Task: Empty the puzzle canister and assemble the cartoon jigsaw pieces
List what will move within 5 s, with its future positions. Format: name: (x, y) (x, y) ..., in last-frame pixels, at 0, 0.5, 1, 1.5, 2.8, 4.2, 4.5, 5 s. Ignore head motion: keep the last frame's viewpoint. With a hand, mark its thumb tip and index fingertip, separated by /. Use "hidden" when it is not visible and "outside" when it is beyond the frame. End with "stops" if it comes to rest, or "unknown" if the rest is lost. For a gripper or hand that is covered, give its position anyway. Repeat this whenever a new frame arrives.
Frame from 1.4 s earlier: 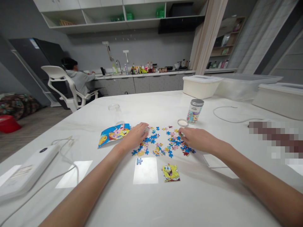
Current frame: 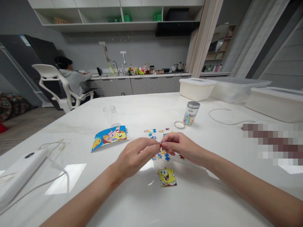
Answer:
red and orange puzzle piece: (161, 145) (162, 152) (165, 166) stops
left hand: (156, 151)/(161, 149) (160, 156)/(157, 157) (162, 182)/(162, 187) (160, 179)/(154, 187) (159, 179)/(154, 187) (162, 193)/(157, 171) (161, 192)/(152, 177) (158, 189)/(144, 182)
right hand: (160, 146)/(163, 149) (163, 151)/(164, 153) (164, 164)/(164, 166) (165, 165)/(163, 166) (165, 150)/(164, 153) (173, 132)/(174, 142) (183, 129)/(186, 137) (183, 134)/(183, 139)

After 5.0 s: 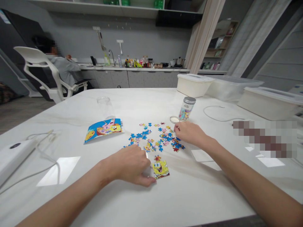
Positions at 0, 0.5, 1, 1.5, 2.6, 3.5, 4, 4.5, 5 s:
blue puzzle piece: hidden (165, 135) (160, 140) (165, 154) (166, 157) stops
left hand: (151, 179)/(137, 173) (139, 155)/(131, 161) (153, 179)/(154, 158) (152, 178)/(157, 160) stops
right hand: (177, 128)/(177, 133) (165, 137)/(166, 135) (163, 142)/(162, 143) (165, 152)/(161, 155) (163, 155)/(161, 156) (167, 155)/(162, 159) (166, 155)/(162, 159) (166, 155)/(162, 160) (168, 152)/(162, 157)

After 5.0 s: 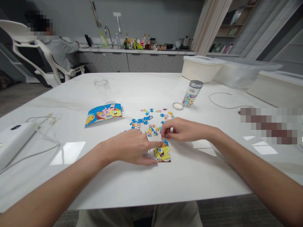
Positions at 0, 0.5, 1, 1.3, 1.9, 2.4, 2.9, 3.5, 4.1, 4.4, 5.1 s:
left hand: (154, 162)/(160, 145) (154, 161)/(154, 145) (154, 162)/(153, 145) (154, 162)/(153, 144) (156, 163)/(153, 143) (153, 163)/(154, 140) (156, 165)/(156, 141) (157, 160)/(154, 141) (157, 159)/(153, 142) (144, 126)/(140, 126) unknown
right hand: (169, 137)/(164, 141) (170, 138)/(163, 142) (168, 140)/(163, 142) (168, 141)/(163, 143) (158, 131)/(165, 139) (157, 131)/(163, 141) (157, 132)/(163, 143) (158, 127)/(163, 137) (162, 121)/(167, 134) stops

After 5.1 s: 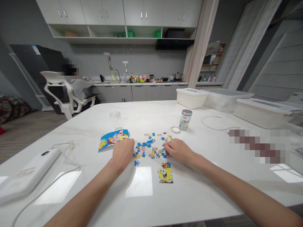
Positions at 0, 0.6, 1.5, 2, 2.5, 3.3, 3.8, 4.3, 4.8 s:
right hand: (165, 145)/(169, 156) (165, 145)/(169, 157) (168, 141)/(165, 149) (172, 143)/(166, 148) (171, 144)/(169, 150) (170, 139)/(166, 141) (176, 134)/(172, 133) (169, 141)/(167, 142) (169, 141)/(166, 142)

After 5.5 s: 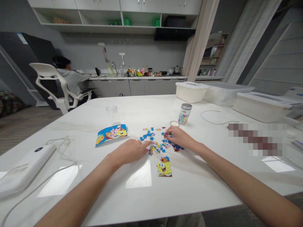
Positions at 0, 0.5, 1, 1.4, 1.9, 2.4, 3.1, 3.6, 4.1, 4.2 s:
pink puzzle piece: hidden hidden (166, 136) (164, 137) (161, 139) (159, 144) (159, 153) (159, 158) (157, 144) (157, 145)
left hand: (146, 149)/(151, 143) (145, 151)/(150, 148) (145, 151)/(149, 146) (146, 151)/(152, 147) (146, 151)/(152, 147) (156, 152)/(154, 144) (156, 154)/(155, 153) (153, 157)/(156, 156) (151, 146)/(149, 145) (153, 147)/(151, 146)
right hand: (167, 137)/(164, 137) (166, 137)/(163, 134) (168, 136)/(165, 136) (165, 140)/(163, 140) (161, 140)/(159, 139) (160, 146)/(158, 142) (159, 153)/(158, 150) (159, 154)/(158, 153) (159, 142)/(159, 144) (157, 145)/(158, 146)

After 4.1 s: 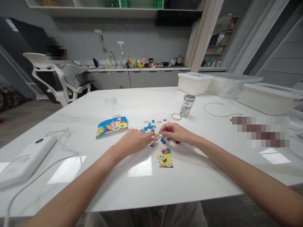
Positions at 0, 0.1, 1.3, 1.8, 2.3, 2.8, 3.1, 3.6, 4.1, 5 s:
left hand: (152, 138)/(150, 137) (153, 139)/(152, 138) (145, 134)/(139, 139) (136, 136)/(134, 135) (141, 141)/(142, 140) (135, 130)/(135, 131) (134, 132)/(133, 133) (134, 143)/(129, 141) (134, 142)/(129, 141) (131, 144)/(127, 142)
right hand: (160, 134)/(160, 136) (158, 137)/(159, 138) (180, 122)/(176, 121) (178, 121)/(175, 123) (175, 123)/(173, 125) (173, 124)/(172, 126) (175, 123)/(173, 125) (177, 123)/(176, 126) (177, 135)/(177, 133) (176, 133)/(177, 132)

